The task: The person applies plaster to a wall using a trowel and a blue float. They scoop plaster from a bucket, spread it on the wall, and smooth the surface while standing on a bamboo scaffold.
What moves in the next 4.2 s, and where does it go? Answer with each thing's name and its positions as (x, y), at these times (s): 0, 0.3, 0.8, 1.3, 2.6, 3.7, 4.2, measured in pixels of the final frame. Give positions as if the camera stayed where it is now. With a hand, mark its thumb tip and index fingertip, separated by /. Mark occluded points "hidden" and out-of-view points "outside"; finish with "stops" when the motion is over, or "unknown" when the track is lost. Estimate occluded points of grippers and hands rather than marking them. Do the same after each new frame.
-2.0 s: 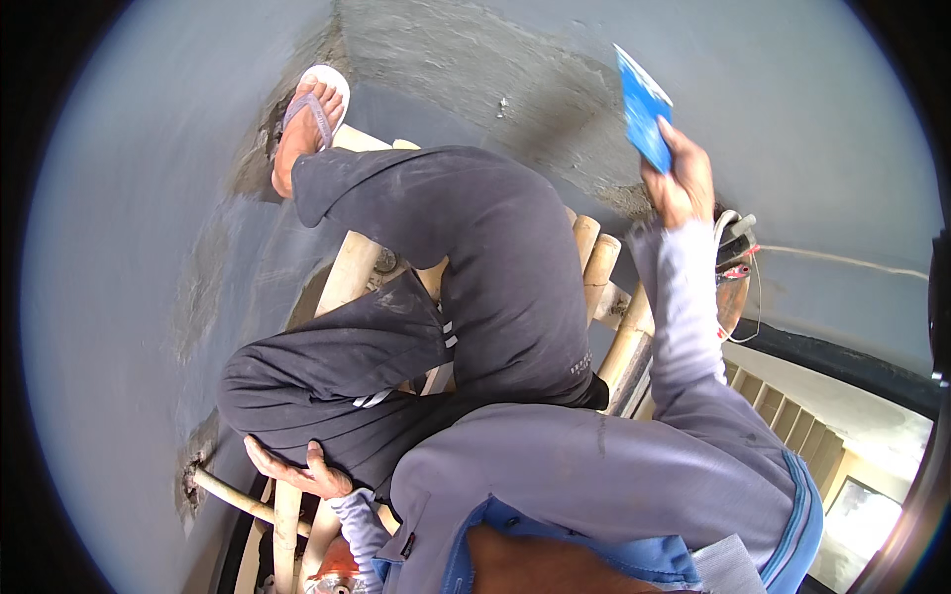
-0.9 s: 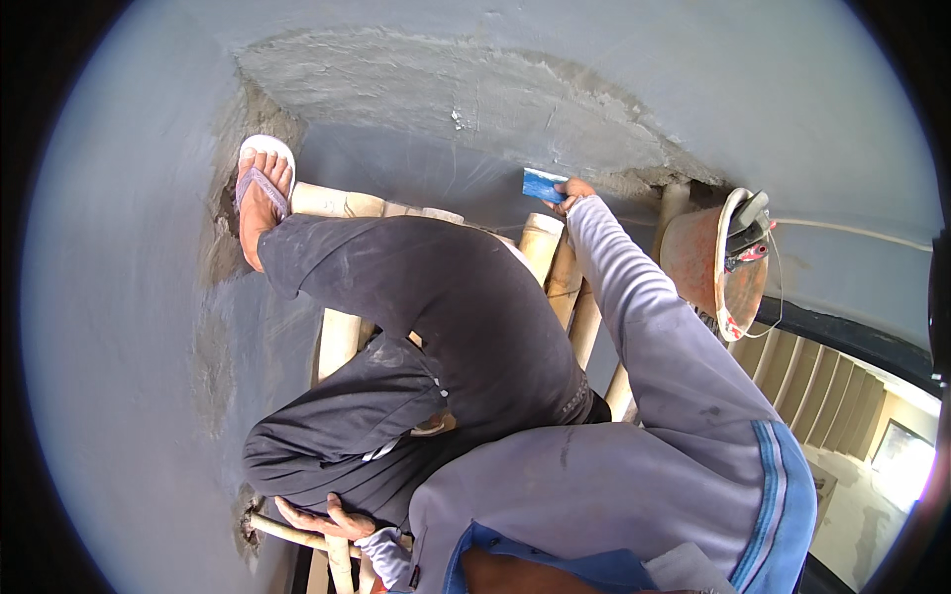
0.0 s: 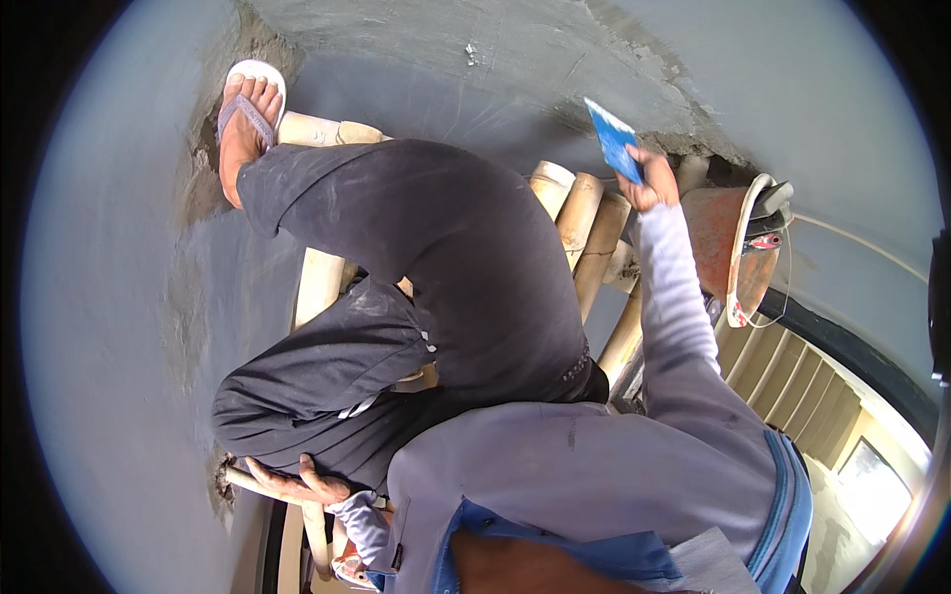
blue plastic plaster scraper: (615, 141) (569, 136) (563, 130) (594, 122) (543, 121) (594, 78) (535, 123)
right hand: (620, 144)/(611, 141) (583, 136)/(577, 136) (575, 130)/(576, 131) (610, 120)/(602, 120) (558, 125)/(556, 121) (617, 83)/(602, 78) (549, 121)/(541, 115)

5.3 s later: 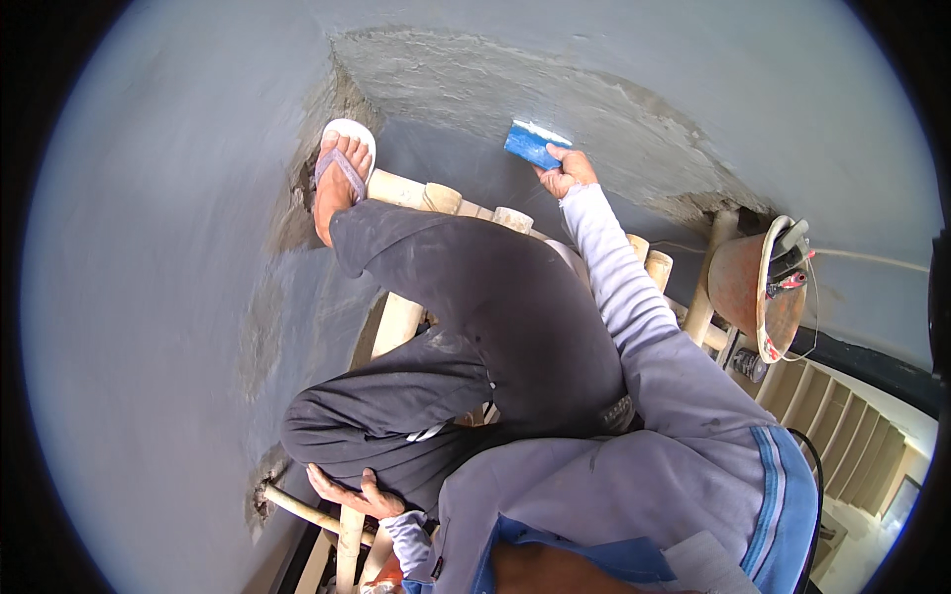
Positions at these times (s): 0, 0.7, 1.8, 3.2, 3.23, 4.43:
blue plastic plaster scraper: (536, 146) (661, 167) (446, 105) (600, 263) (600, 261) (626, 135)
left hand: (366, 476)/(313, 467) (379, 459)/(323, 455) (421, 464)/(362, 476) (618, 297)/(616, 280) (617, 291)/(614, 274) (584, 462)/(612, 403)
right hand: (547, 142)/(546, 140) (677, 174)/(667, 167) (458, 91)/(448, 96) (680, 315)/(680, 252) (681, 317)/(684, 257) (637, 150)/(638, 148)

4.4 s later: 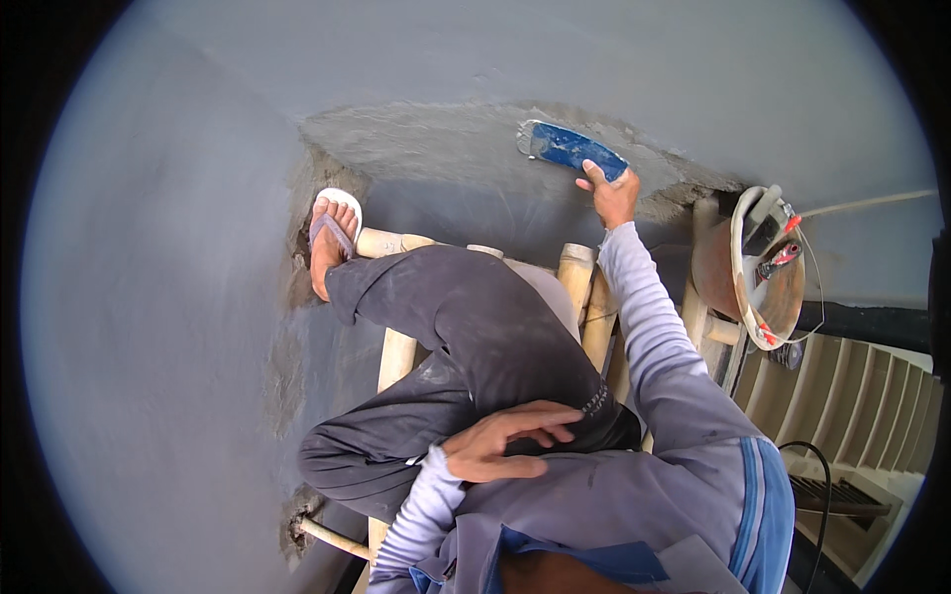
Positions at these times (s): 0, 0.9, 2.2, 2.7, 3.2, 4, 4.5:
blue plastic plaster scraper: (575, 150) (521, 164) (502, 150) (519, 143) (567, 143) (506, 179) (640, 220)
left hand: (545, 474)/(575, 416) (409, 353)/(380, 297) (522, 168)/(486, 147) (543, 167)/(504, 145) (600, 173)/(559, 151) (399, 419)/(359, 387) (396, 483)/(347, 472)
right hand: (588, 162)/(591, 160) (534, 192)/(533, 174) (518, 178)/(511, 184) (537, 173)/(532, 180) (584, 183)/(580, 185) (519, 186)/(509, 192) (643, 225)/(625, 217)

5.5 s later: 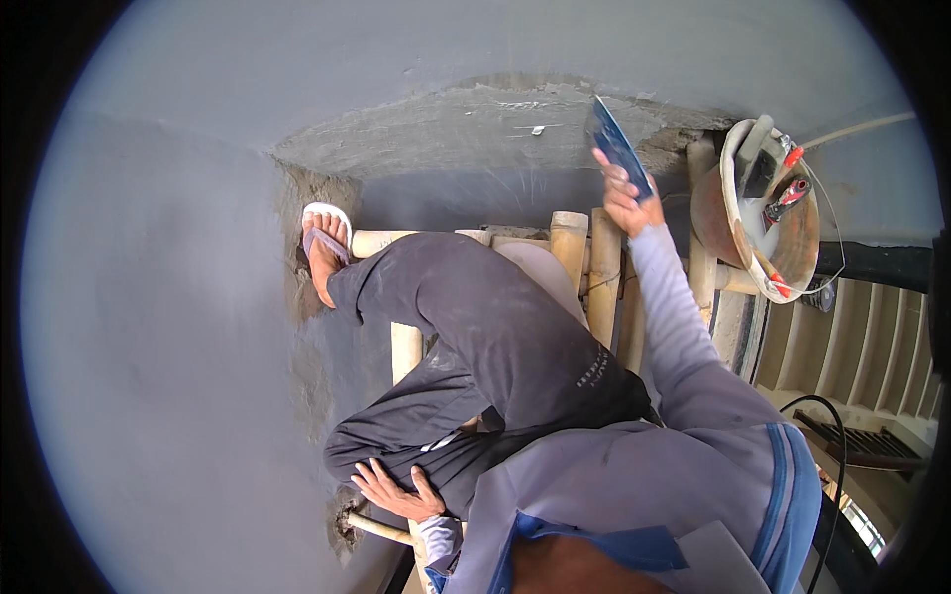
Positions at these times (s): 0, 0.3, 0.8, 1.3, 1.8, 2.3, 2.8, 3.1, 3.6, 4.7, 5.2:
blue plastic plaster scraper: (618, 150) (523, 173) (614, 156) (518, 191) (543, 176) (536, 162) (536, 121) (554, 102) (591, 183) (611, 115) (578, 179)
right hand: (622, 166)/(596, 156) (538, 172)/(539, 182) (618, 164)/(606, 162) (531, 183)/(529, 182) (551, 175)/(550, 171) (551, 156)/(547, 153) (557, 116)/(548, 116) (575, 99)/(567, 88) (603, 176)/(599, 175) (633, 118)/(616, 117) (591, 175)/(588, 178)

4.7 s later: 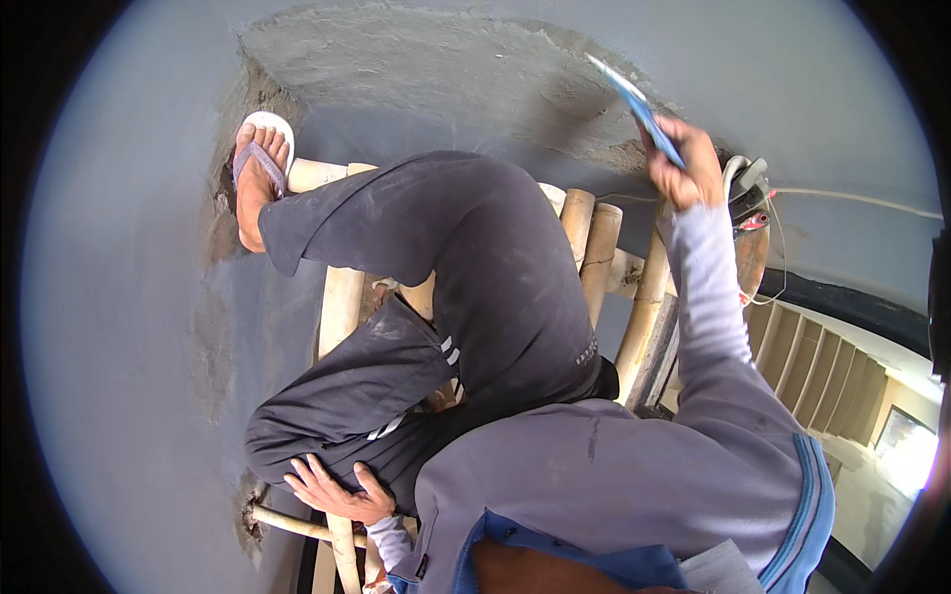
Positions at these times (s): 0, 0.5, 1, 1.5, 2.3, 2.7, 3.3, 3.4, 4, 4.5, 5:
blue plastic plaster scraper: (636, 110) (545, 157) (540, 154) (572, 129) (585, 144) (532, 115) (612, 97) (569, 120) (548, 88) (524, 146) (486, 100)
right hand: (658, 120)/(639, 113) (559, 156)/(555, 158) (553, 152)/(548, 155) (590, 132)/(582, 130) (608, 148)/(602, 143) (551, 116)/(542, 118) (634, 115)/(617, 107) (597, 131)/(593, 129) (569, 100)/(549, 91) (542, 151)/(531, 151) (490, 110)/(463, 106)

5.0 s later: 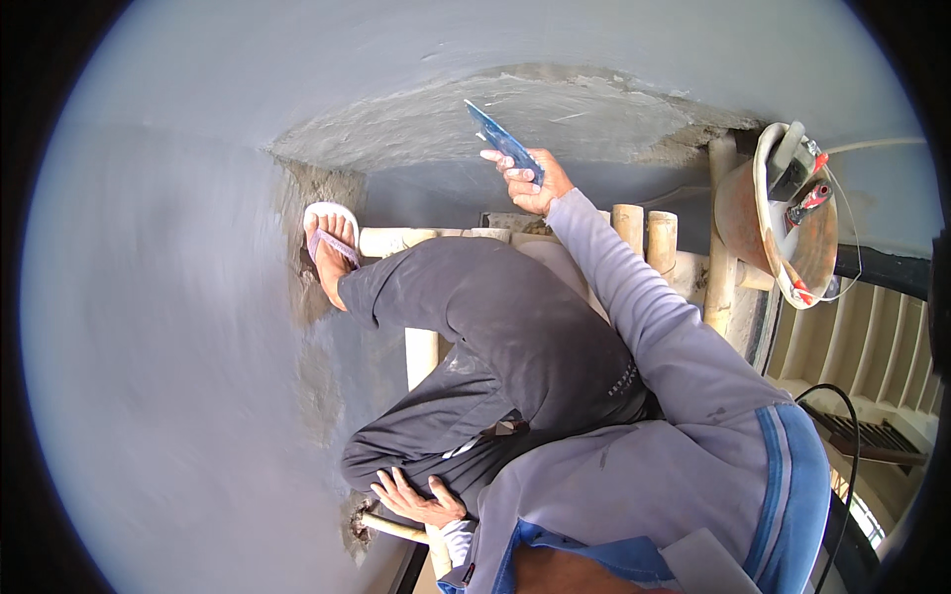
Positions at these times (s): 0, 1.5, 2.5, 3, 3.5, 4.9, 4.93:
blue plastic plaster scraper: (504, 143) (528, 173) (540, 175) (547, 171) (563, 150) (589, 166) (589, 165)
right hand: (510, 152)/(486, 154) (538, 166)/(535, 161) (558, 174)/(554, 172) (560, 170)/(554, 167) (580, 149)/(575, 152) (602, 163)/(600, 163) (604, 162)/(601, 162)

